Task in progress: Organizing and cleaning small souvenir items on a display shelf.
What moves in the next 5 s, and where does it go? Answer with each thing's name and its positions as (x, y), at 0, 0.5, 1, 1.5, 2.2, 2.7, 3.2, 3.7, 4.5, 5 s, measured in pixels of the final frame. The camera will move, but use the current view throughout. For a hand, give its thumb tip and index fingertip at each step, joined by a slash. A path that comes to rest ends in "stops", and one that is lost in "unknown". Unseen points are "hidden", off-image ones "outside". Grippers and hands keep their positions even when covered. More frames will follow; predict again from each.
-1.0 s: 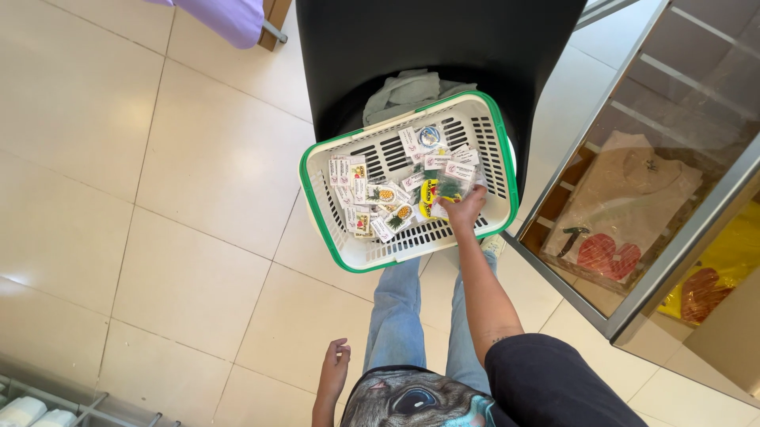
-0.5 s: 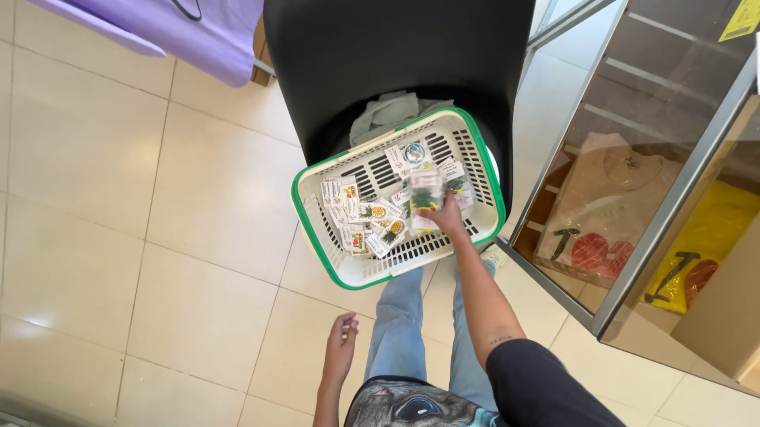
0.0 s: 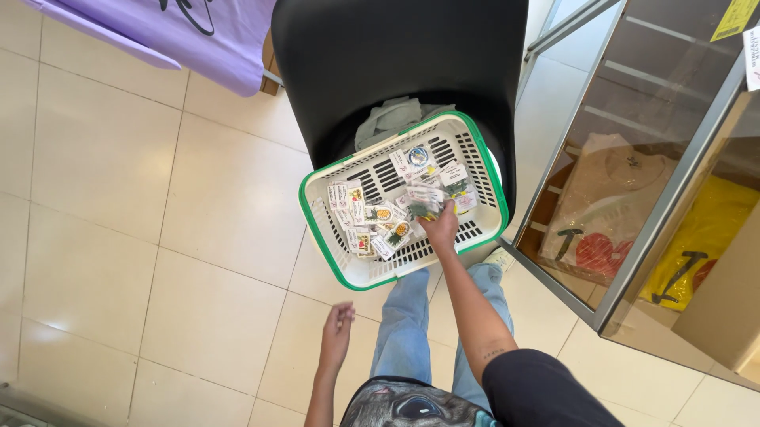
bunch of packaged pineapple souvenirs: (424, 202) (384, 257) (352, 280) (360, 275) (356, 287) (355, 290) (356, 287) (450, 316) (525, 368) (527, 356)
small bunch of packaged pineapple souvenirs: (456, 187) (456, 187) (456, 187) (456, 187) (424, 197) (418, 200) (418, 265) hidden hidden hidden
left hand: (352, 311)/(352, 306) (374, 248)/(383, 239) (334, 278)/(355, 271) (356, 276)/(355, 268) (349, 289)/(351, 281) (348, 292)/(350, 283) (338, 291)/(353, 269) (394, 312)/(445, 289) outside/(543, 358) (539, 407)/(541, 344)
right hand: (415, 218)/(439, 205) (396, 239)/(398, 228) (406, 233)/(434, 202) (411, 229)/(428, 216) (431, 213)/(452, 190) (427, 217)/(439, 204) (425, 231)/(430, 218) (634, 348)/(646, 299) outside outside

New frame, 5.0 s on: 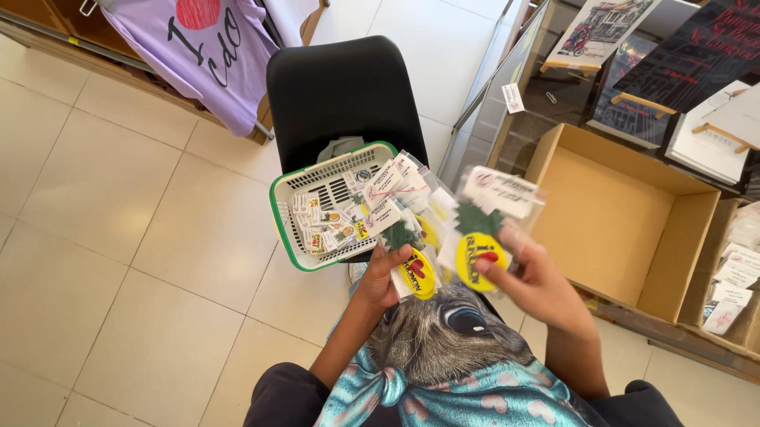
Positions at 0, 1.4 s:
bunch of packaged pineapple souvenirs: (405, 225) (505, 273)
small bunch of packaged pineapple souvenirs: (489, 228) (511, 257)
left hand: (408, 250)/(416, 226) (508, 295)/(503, 246)
right hand: (476, 274)/(472, 240) (491, 300)/(498, 260)

